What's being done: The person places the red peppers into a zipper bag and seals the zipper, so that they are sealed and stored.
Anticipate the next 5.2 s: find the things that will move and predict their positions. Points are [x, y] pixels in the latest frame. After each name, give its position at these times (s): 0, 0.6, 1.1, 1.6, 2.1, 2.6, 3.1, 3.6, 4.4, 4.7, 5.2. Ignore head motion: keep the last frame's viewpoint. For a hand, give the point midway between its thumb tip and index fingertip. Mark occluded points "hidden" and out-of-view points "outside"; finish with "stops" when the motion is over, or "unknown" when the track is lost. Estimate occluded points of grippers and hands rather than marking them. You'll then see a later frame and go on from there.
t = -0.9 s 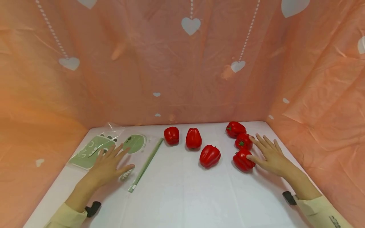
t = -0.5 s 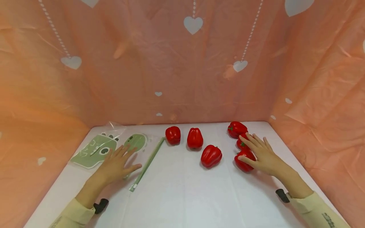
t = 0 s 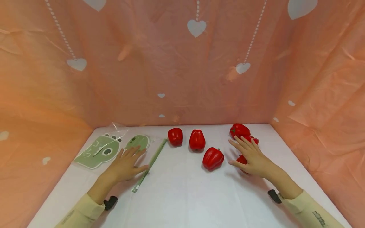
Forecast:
red bell pepper: [213, 159] [213, 159] [213, 159] [213, 159] [214, 160] [212, 161] [209, 165] [204, 167] [182, 153] [173, 149] [164, 142]
left hand: [145, 158] [150, 158] [149, 159] [148, 161] [147, 163] [145, 161] [145, 158] [143, 150] [146, 149] stops
right hand: [228, 152] [216, 153] [211, 156] [214, 159] [217, 158] [215, 159] [212, 163] [207, 166] [185, 154] [177, 149] [168, 143]

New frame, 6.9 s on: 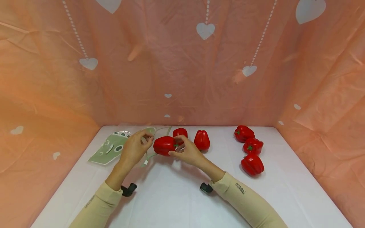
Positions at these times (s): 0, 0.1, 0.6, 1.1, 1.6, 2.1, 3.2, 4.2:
red bell pepper: [164, 146] [164, 146] [161, 146] [158, 144] [156, 143] [156, 143] [154, 148] [154, 148]
right hand: [170, 146] [169, 147] [165, 146] [162, 144] [159, 144] [158, 143] [179, 140] [198, 134]

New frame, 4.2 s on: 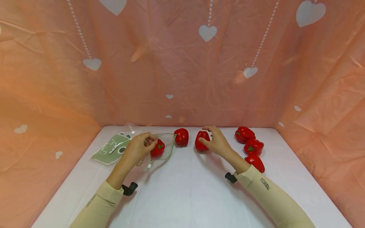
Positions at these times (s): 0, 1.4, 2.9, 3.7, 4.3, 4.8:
red bell pepper: [202, 141] [202, 142] [197, 145] [181, 149] [172, 150] [167, 152]
right hand: [199, 134] [200, 136] [199, 144] [186, 148] [177, 150] [171, 153]

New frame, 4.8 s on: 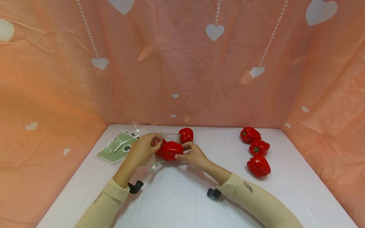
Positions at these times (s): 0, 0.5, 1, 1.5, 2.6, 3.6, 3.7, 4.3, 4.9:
red bell pepper: [172, 151] [168, 149] [166, 146] [164, 144] [162, 140] [162, 144] stops
right hand: [176, 152] [173, 151] [170, 149] [169, 147] [166, 142] [168, 146] [169, 146] [179, 140] [181, 134]

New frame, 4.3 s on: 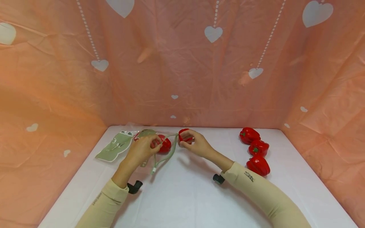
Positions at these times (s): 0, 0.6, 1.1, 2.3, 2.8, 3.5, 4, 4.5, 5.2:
red bell pepper: [185, 137] [185, 137] [185, 138] [187, 138] [187, 139] [187, 141] [186, 145] [179, 150] [170, 154]
right hand: [178, 140] [181, 135] [180, 134] [187, 136] [189, 138] [189, 141] [188, 145] [181, 150] [173, 154]

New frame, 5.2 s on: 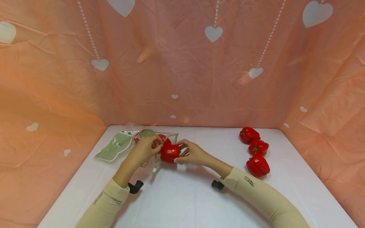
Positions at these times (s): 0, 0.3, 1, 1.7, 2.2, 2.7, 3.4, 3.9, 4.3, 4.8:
red bell pepper: [171, 153] [168, 156] [165, 157] [163, 157] [161, 156] [159, 156] [156, 157] stops
right hand: [173, 153] [170, 155] [168, 156] [166, 156] [164, 155] [164, 156] [162, 157] [160, 156] [161, 157] [173, 155]

